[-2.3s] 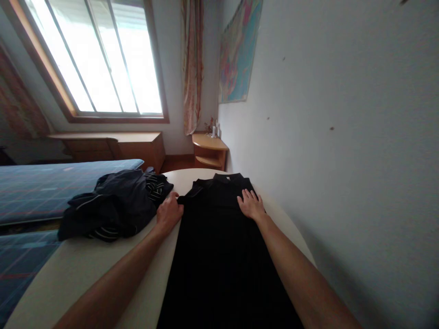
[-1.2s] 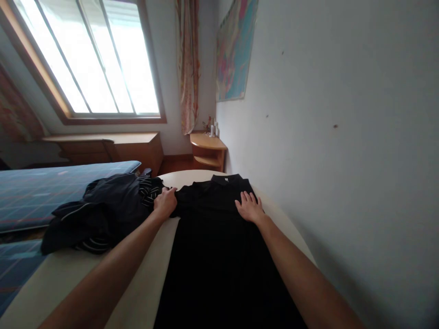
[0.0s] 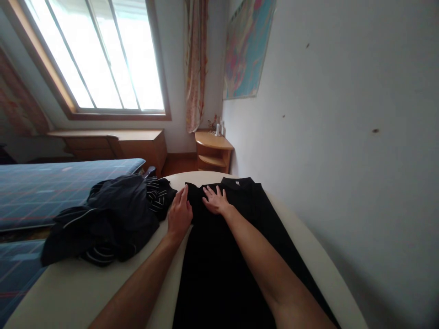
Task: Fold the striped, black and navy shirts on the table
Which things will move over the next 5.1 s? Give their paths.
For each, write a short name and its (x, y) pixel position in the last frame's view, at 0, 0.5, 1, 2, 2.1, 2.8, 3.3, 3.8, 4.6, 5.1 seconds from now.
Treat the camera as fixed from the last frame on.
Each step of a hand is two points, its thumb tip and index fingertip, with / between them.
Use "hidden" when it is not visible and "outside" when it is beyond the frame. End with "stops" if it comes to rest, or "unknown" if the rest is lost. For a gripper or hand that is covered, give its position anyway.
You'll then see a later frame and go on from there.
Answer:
black collared shirt: (232, 250) (230, 253) (234, 257) (231, 252) (230, 251) (230, 255) (231, 257) (232, 257) (260, 268) (252, 265)
left hand: (186, 202)/(188, 185) (204, 209)/(210, 199) (192, 223)/(202, 212) (192, 225)/(199, 226) (192, 225)/(199, 225) (194, 220)/(191, 222) (196, 218)/(194, 219) (203, 222)/(203, 221) (250, 240)/(252, 228) (240, 237)/(237, 219)
right hand: (202, 198)/(204, 188) (211, 197)/(209, 192) (223, 203)/(225, 195) unknown

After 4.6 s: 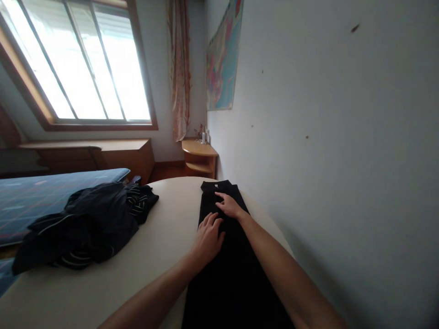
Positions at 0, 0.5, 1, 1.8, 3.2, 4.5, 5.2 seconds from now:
black collared shirt: (230, 256) (225, 255) (216, 251) (214, 240) (218, 245) stops
left hand: (222, 232)/(224, 221) (214, 231)/(213, 215) (210, 233)/(212, 218) (204, 229)/(207, 214) unknown
right hand: (218, 203)/(214, 192) (219, 204)/(214, 202) (210, 196)/(210, 191) (200, 181)/(199, 180) (202, 181)/(198, 181) (207, 186)/(209, 182) (208, 188)/(206, 185)

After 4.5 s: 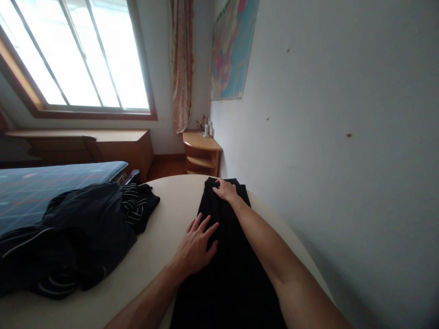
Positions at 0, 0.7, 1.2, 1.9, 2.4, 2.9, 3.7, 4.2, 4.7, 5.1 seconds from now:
black collared shirt: (226, 258) (228, 260) (228, 259) (235, 285) (228, 285) (224, 291) (222, 299) stops
left hand: (214, 242)/(219, 223) (218, 230)/(226, 229) (223, 225)/(228, 220) (229, 306)/(224, 263) (216, 293)/(214, 254) outside/(183, 326) outside outside outside outside
right hand: (214, 187)/(216, 183) (215, 190)/(212, 187) (215, 192)/(212, 186) (226, 224)/(229, 211) (214, 231)/(223, 213) (218, 232)/(214, 219) (217, 249)/(211, 247) (219, 244)/(211, 235) stops

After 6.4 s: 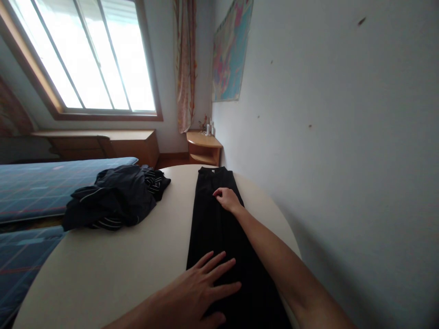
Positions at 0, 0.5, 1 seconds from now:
left hand: (218, 322)/(244, 288) (233, 308)/(235, 308) (233, 302)/(234, 301)

